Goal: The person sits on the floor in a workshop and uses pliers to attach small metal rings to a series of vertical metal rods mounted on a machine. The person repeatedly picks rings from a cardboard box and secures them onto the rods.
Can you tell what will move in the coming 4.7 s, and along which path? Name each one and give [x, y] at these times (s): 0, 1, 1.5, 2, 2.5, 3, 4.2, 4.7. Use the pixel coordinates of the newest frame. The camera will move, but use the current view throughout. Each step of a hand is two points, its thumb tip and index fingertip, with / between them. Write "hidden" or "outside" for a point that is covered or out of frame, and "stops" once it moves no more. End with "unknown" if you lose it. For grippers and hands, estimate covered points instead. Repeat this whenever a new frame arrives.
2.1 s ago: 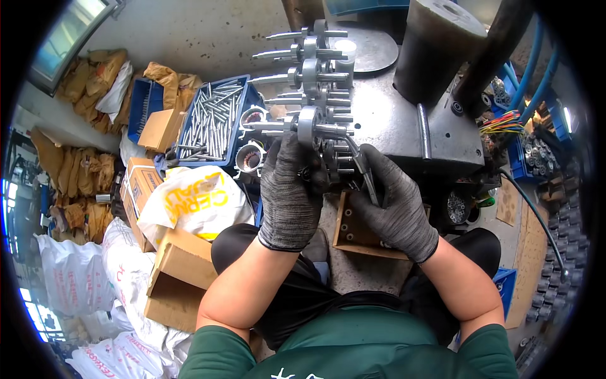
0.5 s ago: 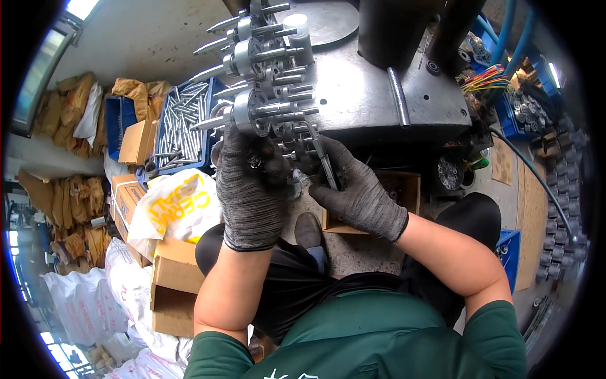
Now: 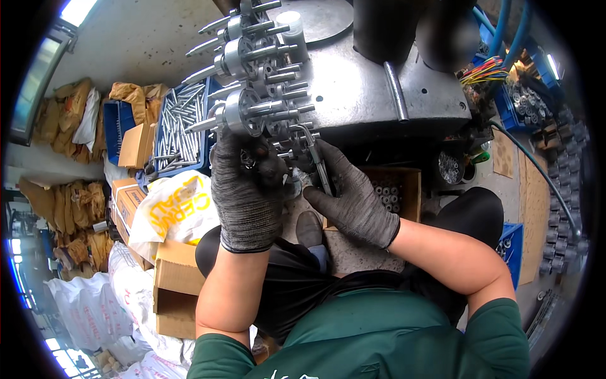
bent-tip snap ring pliers: [317, 158] [316, 153] [315, 154] [312, 154] [310, 154] [310, 154] [395, 143] [415, 150]
metal rotor with shaft: [242, 113] [245, 112] [245, 111] [247, 111] [247, 111] [249, 110] [240, 120] [274, 156]
bunch of small dark snap rings: [248, 159] [248, 158] [248, 158] [247, 159] [246, 159] [246, 159] [255, 166] [287, 179]
left hand: [226, 131]/[250, 133] [225, 129]/[247, 128] [226, 130]/[247, 129] [227, 129]/[246, 131] [224, 131]/[244, 128] [222, 133]/[242, 129] [225, 142]/[246, 144] [276, 159]/[285, 162]
right hand: [309, 196]/[314, 146] [306, 191]/[313, 140] [307, 191]/[314, 139] [305, 192]/[312, 140] [299, 193]/[309, 139] [304, 193]/[308, 142] [388, 189]/[372, 155] [403, 204]/[392, 161]

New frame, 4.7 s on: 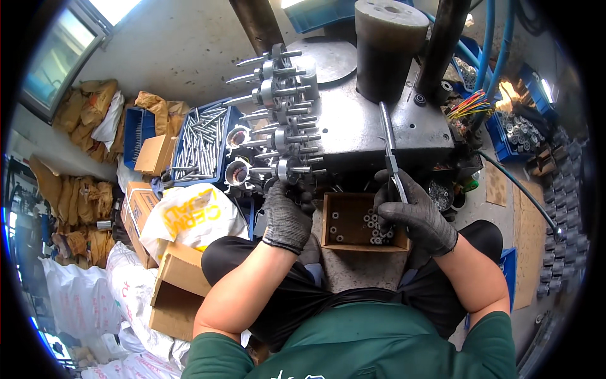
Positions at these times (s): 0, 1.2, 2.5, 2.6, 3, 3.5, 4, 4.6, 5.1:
bent-tip snap ring pliers: [394, 169] [408, 167] [432, 142] [430, 146] [435, 145] [437, 141] [427, 141] [398, 152] [397, 154]
bunch of small dark snap rings: [294, 194] [290, 203] [396, 172] [394, 172] [400, 181] [396, 176] [391, 168] [363, 156] [364, 158]
left hand: [286, 177]/[293, 180] [281, 181]/[288, 182] [415, 172]/[412, 169] [414, 172]/[411, 169] [401, 169]/[407, 163] [394, 162]/[402, 163] [406, 164]/[406, 160] [366, 137]/[368, 136] [365, 138]/[368, 140]
right hand: [383, 208]/[378, 179] [397, 202]/[390, 171] [420, 169]/[420, 155] [419, 172]/[418, 158] [417, 171]/[418, 152] [416, 168]/[418, 149] [412, 166]/[411, 152] [419, 175]/[407, 138] [420, 175]/[406, 141]

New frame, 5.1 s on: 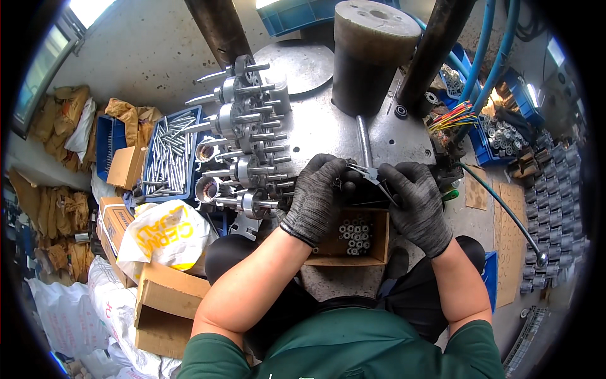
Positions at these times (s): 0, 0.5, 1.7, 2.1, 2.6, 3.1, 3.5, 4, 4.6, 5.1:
bent-tip snap ring pliers: [375, 179] [374, 178] [305, 148] [299, 147] [315, 156] [366, 186] [367, 187] [363, 187] [313, 165] [304, 164]
bunch of small dark snap rings: [339, 184] [337, 186] hidden hidden hidden [332, 201] [328, 198] [327, 198] hidden hidden
left hand: [341, 162]/[343, 163] [341, 161]/[343, 163] [354, 192]/[361, 188] [349, 191]/[359, 188] [346, 188]/[358, 177] [339, 179]/[341, 180] [332, 176]/[333, 177] [326, 175]/[331, 175] [350, 198]/[361, 194] [361, 204]/[366, 197]
right hand: [400, 200]/[385, 167] [397, 198]/[382, 165] [308, 176]/[302, 133] [300, 178]/[299, 133] [307, 210]/[307, 143] [383, 209]/[371, 169] [392, 199]/[373, 171] [387, 198]/[368, 172] [321, 196]/[310, 153] [314, 196]/[301, 151]

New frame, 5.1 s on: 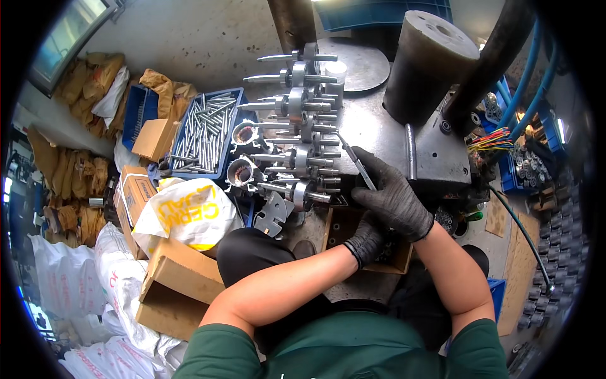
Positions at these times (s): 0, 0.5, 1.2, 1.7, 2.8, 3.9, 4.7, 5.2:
bent-tip snap ring pliers: [356, 162] [353, 163] [352, 165] [376, 166] [420, 197] [410, 188] [358, 173] [350, 172]
left hand: [396, 211]/[401, 205] [389, 205]/[392, 200] [384, 201]/[387, 198] [379, 186]/[385, 182] [389, 184]/[387, 186] [379, 187]/[384, 183] [391, 212]/[397, 210] [384, 210]/[392, 209]
right hand: [362, 196]/[354, 149] [348, 201]/[344, 156] [355, 211]/[346, 186] [361, 196]/[355, 182] [441, 216]/[434, 184] [422, 214]/[416, 180] [354, 201]/[350, 167] [345, 198]/[347, 165]

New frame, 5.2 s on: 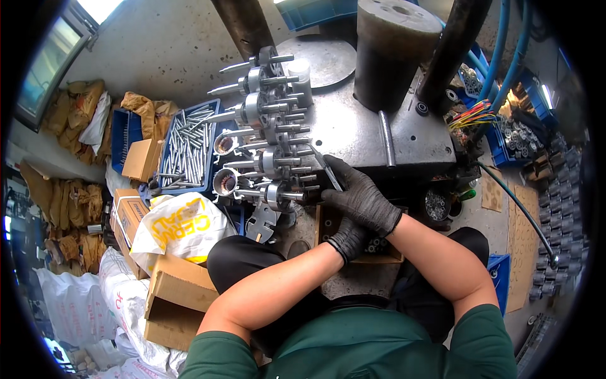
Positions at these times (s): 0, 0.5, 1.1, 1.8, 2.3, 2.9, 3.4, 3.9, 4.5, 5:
bent-tip snap ring pliers: [326, 168] [328, 167] [383, 179] [391, 173] [405, 163] [392, 165] [384, 176] [382, 177] [377, 171] [337, 172]
bunch of small dark snap rings: hidden hidden [367, 195] [371, 198] [375, 205] [351, 177] [350, 185] [348, 185] [350, 189] hidden
left hand: [369, 201]/[377, 199] [331, 214]/[322, 208] [385, 199]/[379, 177] [385, 204]/[383, 179] [382, 185]/[386, 181] [351, 165]/[352, 165] [354, 168]/[353, 168] [351, 169]/[351, 168] [355, 178]/[358, 175] [383, 222]/[382, 209]
right hand: [324, 195]/[323, 162] [324, 190]/[320, 187] [385, 195]/[382, 177] [390, 190]/[391, 176] [390, 185]/[392, 169] [412, 187]/[398, 153] [412, 187]/[393, 165] [410, 185]/[390, 165] [389, 191]/[376, 161] [338, 195]/[331, 174]

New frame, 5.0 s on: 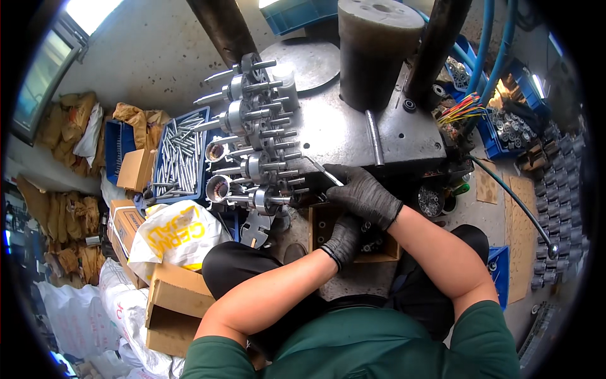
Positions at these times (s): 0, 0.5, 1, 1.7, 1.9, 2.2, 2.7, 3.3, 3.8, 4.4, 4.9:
bent-tip snap ring pliers: [326, 173] [321, 176] [369, 155] [378, 178] [376, 177] [373, 177] [371, 175] [309, 123] [300, 114] [298, 116] [379, 138]
bunch of small dark snap rings: hidden hidden hidden [340, 191] [339, 190] [337, 189] [336, 191] [352, 198] stops
left hand: [376, 221]/[374, 208] [365, 206]/[368, 200] [362, 198]/[364, 188] [344, 170]/[341, 169] [341, 173]/[339, 170] [340, 175]/[335, 173] [339, 175]/[337, 171] [351, 179]/[362, 178] [359, 178]/[372, 176] [354, 176]/[359, 167] [352, 174]/[355, 171]
right hand: [328, 197]/[320, 176] [322, 196]/[321, 166] [357, 177]/[352, 151] [403, 194]/[388, 161] [402, 192]/[385, 163] [401, 190]/[381, 163] [396, 189]/[376, 160] [308, 152]/[304, 116] [304, 144]/[292, 109] [292, 151]/[293, 119] [369, 172]/[368, 147]

